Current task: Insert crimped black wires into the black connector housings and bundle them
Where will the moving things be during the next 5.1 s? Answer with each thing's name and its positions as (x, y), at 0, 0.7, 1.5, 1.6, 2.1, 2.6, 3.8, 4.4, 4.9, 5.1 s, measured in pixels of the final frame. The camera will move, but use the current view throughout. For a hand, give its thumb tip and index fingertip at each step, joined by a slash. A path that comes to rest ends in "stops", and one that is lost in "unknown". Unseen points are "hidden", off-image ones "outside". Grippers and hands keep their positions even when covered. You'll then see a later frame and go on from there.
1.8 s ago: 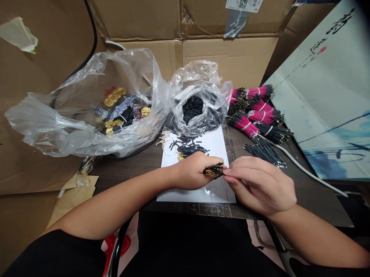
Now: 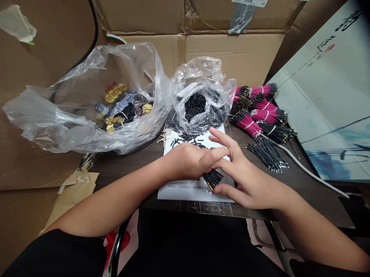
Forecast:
bundle of black wires with gold terminals: (212, 178) (211, 175) (207, 163) (208, 164) (209, 161) (211, 163) (204, 150) (210, 157) (207, 153) (205, 151)
left hand: (215, 162)/(225, 153) (215, 162)/(219, 153) (226, 170)/(209, 175) (228, 173)/(208, 177) (232, 173)/(210, 181) (232, 172)/(210, 181) (225, 147)/(219, 173) (244, 176)/(223, 191) (224, 165)/(214, 171) (221, 165)/(210, 172)
right hand: (215, 190)/(209, 172) (216, 188)/(212, 168) (213, 187)/(212, 155) (216, 186)/(216, 157) (221, 178)/(217, 160) (219, 182)/(217, 157) (208, 175)/(211, 163) (212, 183)/(213, 170) (206, 178)/(206, 166) (204, 175)/(208, 164)

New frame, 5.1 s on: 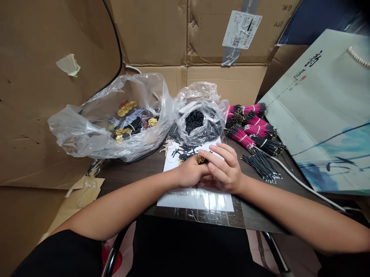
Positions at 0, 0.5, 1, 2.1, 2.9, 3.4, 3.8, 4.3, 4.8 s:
bundle of black wires with gold terminals: (202, 159) (200, 166) (184, 142) (183, 139) (201, 165) (202, 166) (201, 165) (200, 162) (201, 165)
left hand: (216, 172)/(206, 178) (212, 165)/(206, 170) (193, 135)/(189, 144) (188, 136)/(186, 142) (208, 163)/(202, 164) (211, 163)/(205, 168) (209, 159)/(207, 167) (209, 156)/(206, 162) (210, 159)/(205, 163)
right hand: (201, 181)/(203, 169) (198, 178)/(201, 164) (207, 156)/(204, 153) (191, 152)/(186, 152) (213, 160)/(211, 161) (215, 164)/(212, 158) (217, 163)/(217, 162) (218, 160)/(217, 150) (215, 160)/(212, 151)

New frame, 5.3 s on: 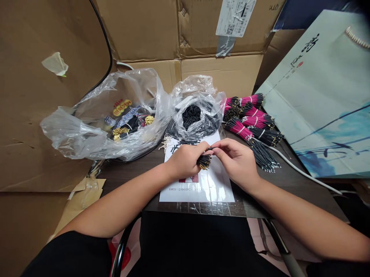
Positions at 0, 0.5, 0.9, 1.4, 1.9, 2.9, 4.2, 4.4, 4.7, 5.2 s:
bundle of black wires with gold terminals: (203, 162) (203, 161) (202, 160) (203, 159) (204, 157) (203, 154) (208, 158) stops
small black connector housing: (210, 148) (210, 150) (209, 151) (218, 155) (212, 159) (210, 156) hidden hidden hidden hidden
left hand: (212, 156)/(208, 155) (210, 156)/(205, 157) (209, 157)/(204, 159) (207, 156)/(208, 157) (207, 156)/(207, 157) (202, 154)/(205, 153) (221, 167)/(212, 174) (222, 169)/(209, 174) (218, 172)/(209, 175) (216, 167)/(206, 170)
right hand: (215, 151)/(212, 148) (213, 150)/(211, 148) (215, 151)/(212, 151) (223, 154)/(222, 154) (218, 161)/(217, 159) (218, 163)/(214, 156) (217, 160)/(212, 148) (217, 161)/(211, 149) (216, 160)/(208, 150) (214, 165)/(207, 152)

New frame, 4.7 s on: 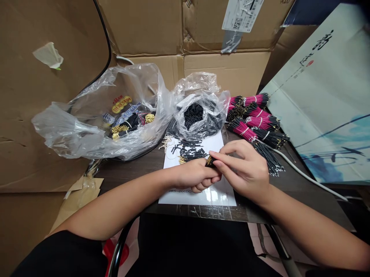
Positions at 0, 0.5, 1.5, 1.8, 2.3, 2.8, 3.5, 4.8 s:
bundle of black wires with gold terminals: (209, 162) (207, 160) (217, 188) (217, 187) (198, 148) (203, 160) (206, 163) (210, 163)
small black connector housing: hidden hidden hidden hidden (208, 140) (215, 155) (214, 157) (219, 156)
left hand: (221, 176)/(212, 179) (219, 170)/(209, 173) (213, 185)/(222, 183) (212, 185)/(221, 181) (198, 149)/(201, 151) (208, 161)/(208, 164) (212, 156)/(207, 157) (211, 161)/(211, 164)
right hand: (219, 163)/(212, 153) (217, 168)/(211, 154) (192, 150)/(190, 150) (193, 149)/(193, 152) (212, 142)/(211, 144) (216, 161)/(217, 157) (216, 159)/(214, 153) (221, 156)/(219, 154)

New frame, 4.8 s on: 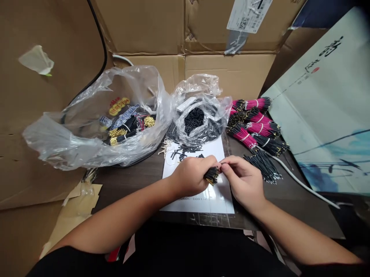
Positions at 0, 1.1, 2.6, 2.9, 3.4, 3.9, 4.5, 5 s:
bundle of black wires with gold terminals: (211, 175) (205, 161) (205, 163) (204, 163) (204, 160) stops
small black connector housing: (220, 168) (221, 164) (213, 167) (213, 165) stops
left hand: (212, 172)/(212, 175) (217, 160)/(211, 171) (196, 166)/(200, 161) (195, 165)/(198, 161) (195, 164)/(199, 158) (194, 164)/(197, 160) stops

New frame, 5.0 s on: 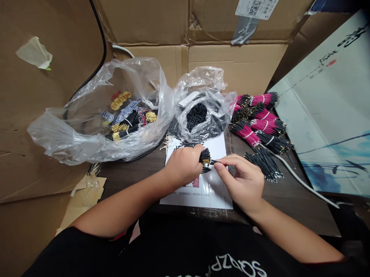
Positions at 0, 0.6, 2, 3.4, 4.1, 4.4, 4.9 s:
left hand: (197, 160)/(198, 157) (197, 161)/(200, 159) (199, 159)/(201, 156) (202, 154)/(198, 151) (200, 149)/(194, 152) stops

